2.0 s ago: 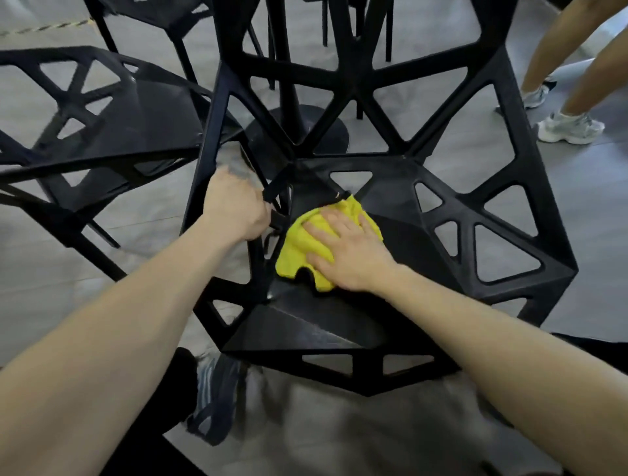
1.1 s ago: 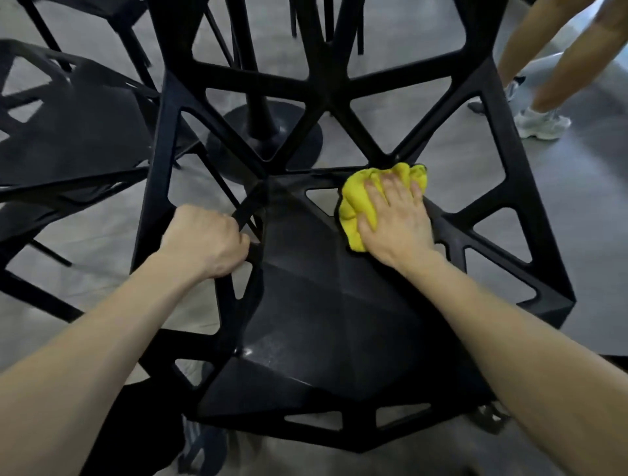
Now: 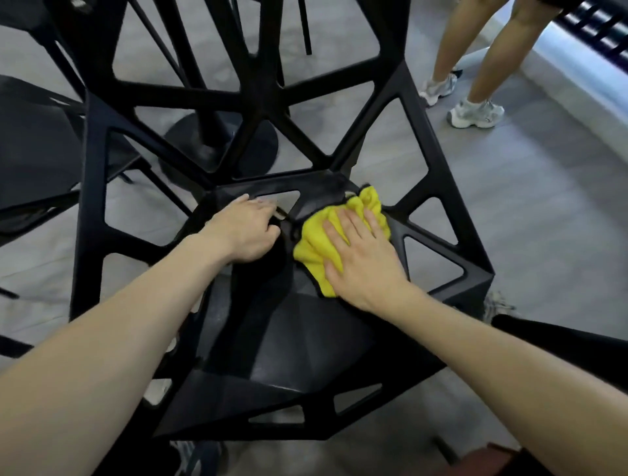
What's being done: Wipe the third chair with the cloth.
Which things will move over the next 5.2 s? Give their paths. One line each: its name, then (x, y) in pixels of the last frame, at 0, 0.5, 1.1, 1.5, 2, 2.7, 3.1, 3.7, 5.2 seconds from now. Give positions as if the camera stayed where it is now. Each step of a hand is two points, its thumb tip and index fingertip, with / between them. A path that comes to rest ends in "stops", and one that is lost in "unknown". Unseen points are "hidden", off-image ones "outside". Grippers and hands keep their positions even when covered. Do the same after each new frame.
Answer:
yellow cleaning cloth: (339, 236) (380, 239) (359, 222) (371, 264) (394, 318) (448, 325) (473, 264) (445, 210) (444, 151)
left hand: (273, 227)/(268, 209) (290, 235)/(282, 230) (310, 243)/(288, 218) (322, 251)/(287, 218) (314, 259)/(290, 228) (304, 355)/(287, 315) (308, 352)/(293, 311) (387, 219)/(394, 207) (363, 147)/(374, 88)
right hand: (326, 258)/(335, 218) (364, 259)/(380, 217) (340, 243)/(366, 204) (348, 288)/(370, 247) (379, 343)/(380, 292) (431, 340)/(467, 313) (445, 268)/(494, 242) (450, 222)/(470, 210) (451, 151)/(462, 153)

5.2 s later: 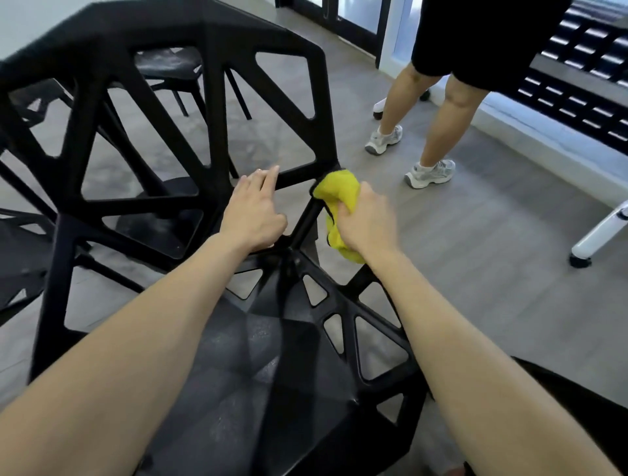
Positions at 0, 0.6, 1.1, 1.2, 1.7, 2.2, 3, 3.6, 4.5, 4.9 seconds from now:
yellow cleaning cloth: (339, 206) (341, 193) (322, 225) (322, 218) (339, 204) (310, 279) (320, 278) (358, 311) (389, 372) (365, 393)
left hand: (274, 214)/(274, 165) (257, 219)/(275, 163) (264, 220)/(276, 165) (264, 219)/(275, 163) (273, 228)/(277, 161) (259, 276)/(262, 238) (255, 269)/(237, 243) (288, 366)/(277, 329) (316, 462)/(270, 367) outside/(188, 393)
right hand: (343, 206)/(355, 204) (328, 223)/(328, 213) (320, 253)/(324, 249) (328, 235)/(333, 228) (363, 226)/(343, 206) (310, 297)/(309, 277) (307, 310)/(310, 274) (345, 356)/(349, 317) (359, 398)/(362, 354) (346, 427)/(347, 365)

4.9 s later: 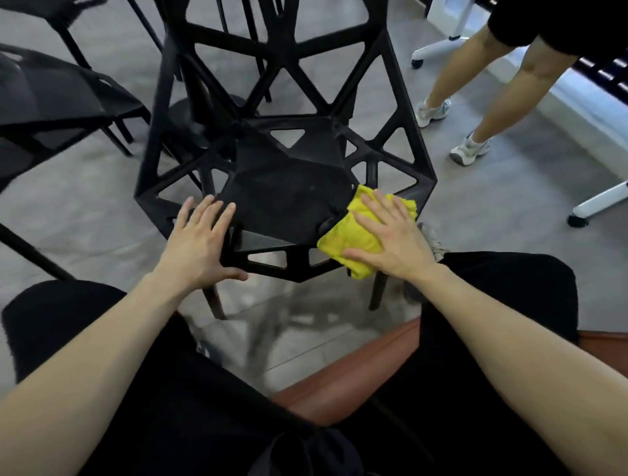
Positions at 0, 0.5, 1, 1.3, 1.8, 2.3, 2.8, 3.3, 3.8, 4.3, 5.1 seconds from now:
yellow cleaning cloth: (363, 231) (309, 240) (241, 257) (325, 175) (279, 251) (280, 249) (214, 90) outside outside outside outside
left hand: (253, 279)/(229, 201) (229, 277)/(192, 202) (210, 271)/(198, 225) (214, 300)/(198, 238) (230, 297)/(199, 269) (262, 210)/(275, 175) (192, 98)/(169, 79) outside outside outside outside
right hand: (344, 248)/(352, 213) (291, 265)/(290, 225) (207, 273)/(212, 243) (298, 177)/(324, 155) (262, 225)/(274, 215) (302, 220)/(306, 201) (231, 67)/(241, 59) outside outside outside outside

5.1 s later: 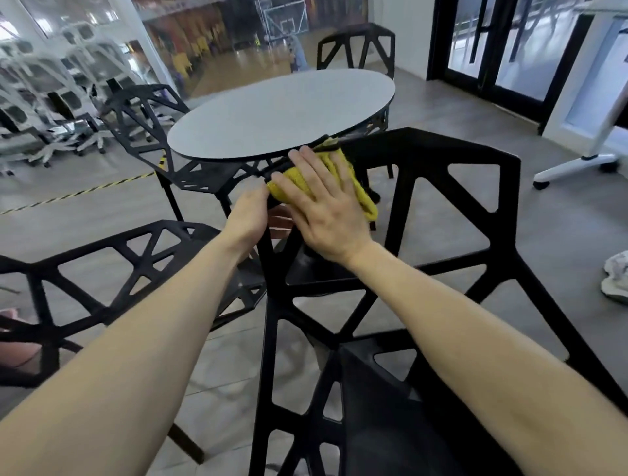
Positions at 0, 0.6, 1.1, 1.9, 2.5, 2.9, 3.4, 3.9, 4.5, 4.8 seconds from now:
yellow cleaning cloth: (322, 184) (370, 138) (323, 191) (293, 200) (311, 286) (284, 285) (297, 290) (366, 280) (364, 221) (374, 269)
left hand: (269, 185)/(295, 200) (269, 181)/(295, 210) (238, 243)/(275, 252) (223, 257)/(271, 259) (255, 270)/(273, 265) (264, 269)/(268, 271) stops
right hand: (290, 201)/(281, 171) (360, 142)/(371, 101) (312, 215)/(322, 178) (291, 208)/(294, 175) (315, 288)/(304, 265) (285, 297)/(281, 271) (303, 311)/(292, 285) (373, 288)/(369, 264) (369, 237)/(366, 206) (380, 279)/(372, 251)

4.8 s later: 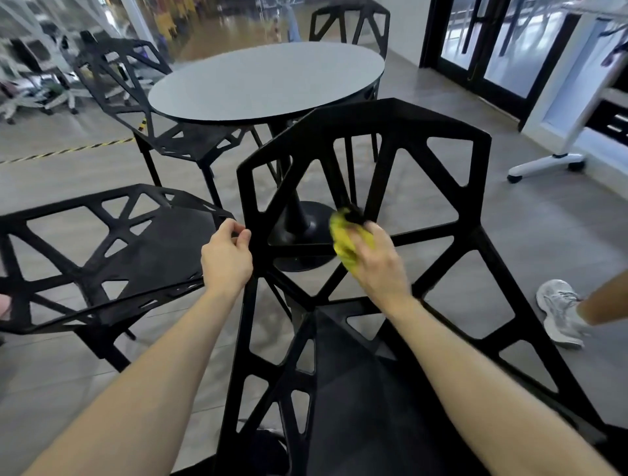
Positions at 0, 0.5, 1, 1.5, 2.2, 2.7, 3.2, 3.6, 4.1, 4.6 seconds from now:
yellow cleaning cloth: (350, 238) (361, 247) (398, 135) (380, 183) (458, 241) (423, 190) (454, 176) (468, 150) (468, 186) (348, 266)
left hand: (243, 231)/(246, 238) (242, 233)/(244, 240) (311, 244)/(310, 226) (316, 270)/(317, 244) (320, 272)/(318, 249) (319, 273)/(317, 248) (324, 272)/(318, 249) (318, 276)/(317, 247) (317, 276)/(317, 245) (317, 281)/(317, 244)
right hand: (355, 248)/(349, 221) (365, 247)/(369, 222) (398, 155)/(404, 117) (387, 203)/(381, 171) (470, 245)/(477, 223) (427, 205)/(427, 172) (457, 191)/(473, 162) (480, 163)/(469, 131) (476, 196)/(480, 162) (353, 273)/(349, 249)

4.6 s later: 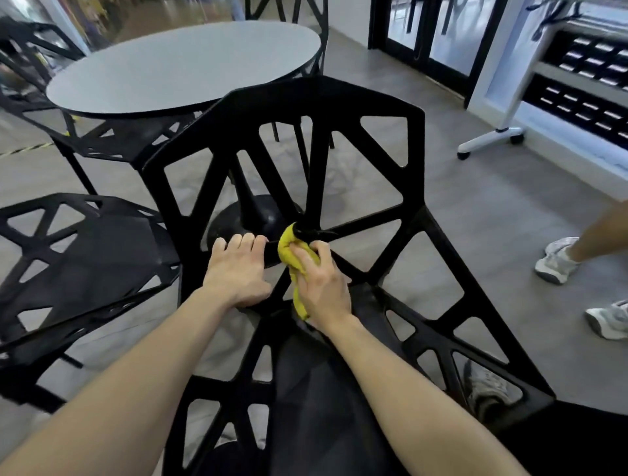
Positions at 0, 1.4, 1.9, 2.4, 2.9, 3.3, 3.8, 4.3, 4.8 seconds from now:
yellow cleaning cloth: (296, 263) (271, 322) (294, 321) (284, 428) (309, 443) (319, 442) (325, 431) (311, 438) (284, 402)
left hand: (263, 283)/(263, 243) (229, 295)/(242, 236) (248, 300)/(247, 242) (288, 402)/(271, 393) (304, 461)/(288, 401) (228, 418)/(239, 424) (269, 417)/(243, 417) (256, 410)/(255, 413) (188, 352)/(174, 364)
right hand: (303, 270)/(296, 245) (274, 320)/(268, 300) (290, 309)/(302, 291) (292, 410)/(299, 419) (320, 448)/(313, 431) (375, 412)/(369, 401) (341, 391)/(359, 384) (371, 378)/(361, 378) (346, 389)/(384, 363)

